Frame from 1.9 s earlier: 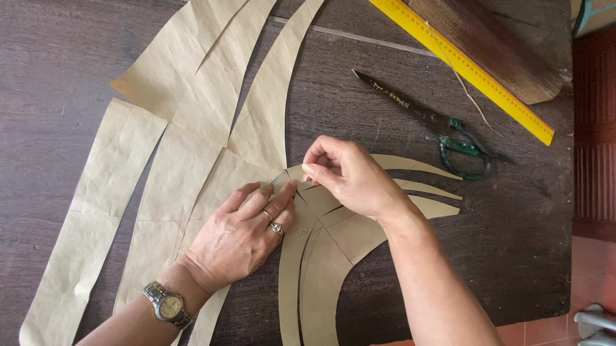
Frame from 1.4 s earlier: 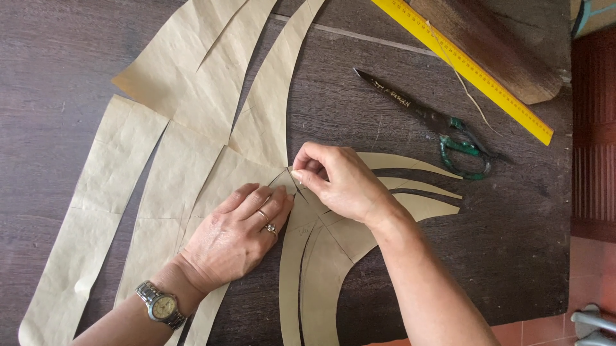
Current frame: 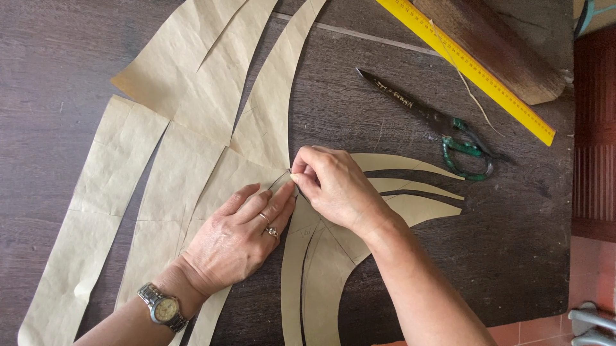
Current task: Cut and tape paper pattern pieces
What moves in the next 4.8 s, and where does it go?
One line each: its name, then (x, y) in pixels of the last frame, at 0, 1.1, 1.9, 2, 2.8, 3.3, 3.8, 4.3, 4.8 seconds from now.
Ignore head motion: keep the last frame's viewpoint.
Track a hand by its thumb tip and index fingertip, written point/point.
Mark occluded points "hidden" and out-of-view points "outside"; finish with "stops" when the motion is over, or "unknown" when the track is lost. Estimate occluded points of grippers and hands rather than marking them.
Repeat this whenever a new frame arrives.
large slit brown paper pattern: (189, 154) (190, 154) (190, 154) (189, 154) (190, 147) (193, 157) (190, 169) (187, 151) (192, 173)
green-handled scissors: (437, 121) (437, 121) (437, 121) (437, 121) (437, 121) (439, 120) (482, 127) (490, 127) (490, 127)
left hand: (276, 222)/(295, 201) (278, 218)/(292, 204) (277, 219)/(291, 205) (276, 219)/(289, 205) (294, 219)/(302, 180) (192, 215)/(199, 178) (98, 235)/(94, 195) (238, 249)/(256, 195) (274, 320)/(302, 284)
right hand: (299, 175)/(300, 180) (298, 178)/(291, 150) (293, 180)/(312, 153) (290, 178)/(318, 158) (360, 204)/(352, 193) (428, 131)/(440, 113) (477, 169)/(479, 155) (423, 257)/(421, 239) (379, 270)/(375, 251)

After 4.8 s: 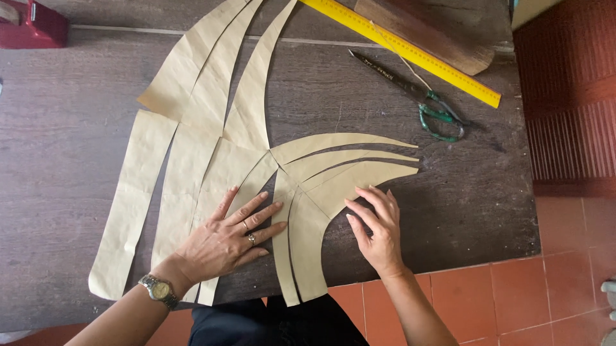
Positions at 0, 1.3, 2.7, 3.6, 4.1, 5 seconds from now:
large slit brown paper pattern: (200, 154) (190, 146) (187, 149) (191, 160) (196, 155) (200, 153)
small curved three-pronged paper pattern: (314, 197) (307, 185) (306, 183) (298, 181) (295, 178) (297, 173)
green-handled scissors: (416, 92) (416, 92) (414, 94) (399, 93) stops
left hand: (269, 253)/(287, 225) (228, 164)/(224, 126) (215, 203)/(213, 156) (214, 178)/(210, 161) (216, 174)/(216, 150) (224, 163)/(225, 144)
right hand: (350, 216)/(345, 201) (313, 193)/(307, 181) (415, 107)/(423, 89) (276, 172)/(266, 165) (264, 153)/(249, 148) (267, 147)/(251, 141)

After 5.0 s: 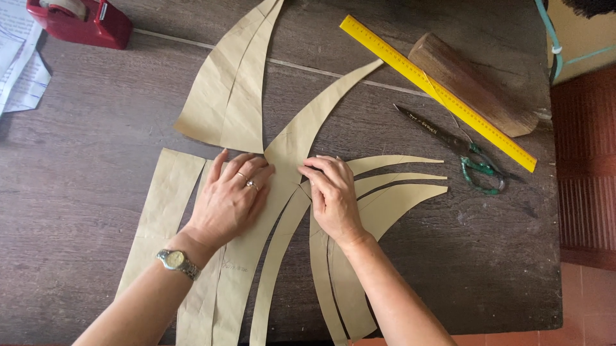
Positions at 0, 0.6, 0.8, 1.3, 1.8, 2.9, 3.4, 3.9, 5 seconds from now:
left hand: (266, 188)/(271, 169) (262, 191)/(269, 169) (258, 193)/(264, 172) (276, 213)/(286, 184) (285, 202)/(289, 172) (280, 201)/(286, 184) (278, 207)/(285, 188) stops
right hand: (313, 178)/(297, 169) (400, 135)/(397, 127) (429, 135)/(436, 123) (362, 166)/(353, 160) (312, 185)/(299, 171) (314, 185)/(301, 174) (315, 182)/(301, 175) (317, 181)/(301, 174) (311, 185)/(299, 173)

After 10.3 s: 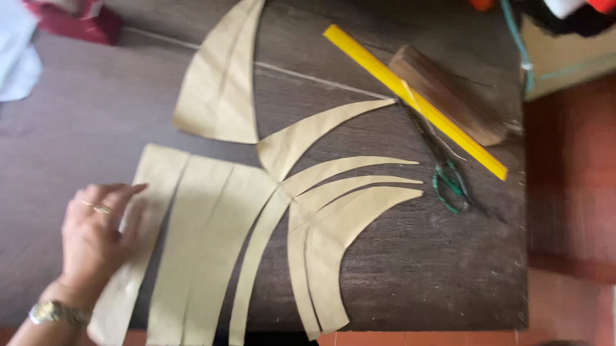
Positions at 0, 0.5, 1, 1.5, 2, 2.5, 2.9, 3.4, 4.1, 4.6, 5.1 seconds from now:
left hand: (139, 203)/(143, 186) (83, 200)/(72, 213) (79, 198)/(67, 213) (78, 203)/(65, 217) (78, 201)/(64, 219) (87, 195)/(75, 209) (88, 196)/(77, 210) (77, 193)/(73, 206) (261, 214)/(268, 195) (252, 214)/(267, 195) (248, 214)/(265, 195)

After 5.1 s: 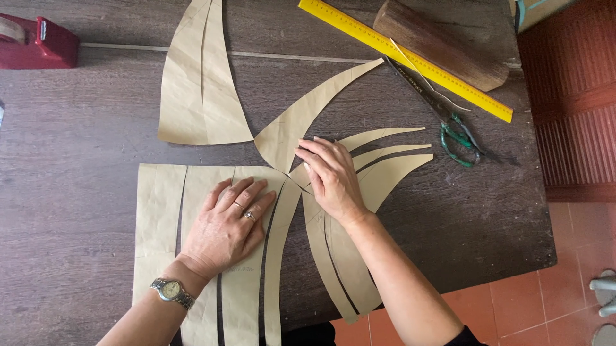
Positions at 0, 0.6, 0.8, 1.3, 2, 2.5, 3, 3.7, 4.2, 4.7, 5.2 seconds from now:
left hand: (259, 218)/(273, 195) (259, 216)/(271, 195) (259, 216)/(271, 195) (259, 217)/(270, 195) (259, 216)/(271, 193) (259, 216)/(270, 195) (259, 218)/(269, 197) (259, 218)/(271, 195) (259, 218)/(271, 197) (173, 210)/(172, 189) (66, 200)/(66, 208)
right hand: (306, 164)/(294, 151) (299, 173)/(287, 160) (298, 173)/(287, 159) (298, 173)/(286, 159) (300, 172)/(288, 158) (294, 170)/(281, 157) (294, 169)/(282, 154) (294, 167)/(285, 152) (294, 168)/(286, 154) (436, 162)/(429, 157) (467, 176)/(465, 186)

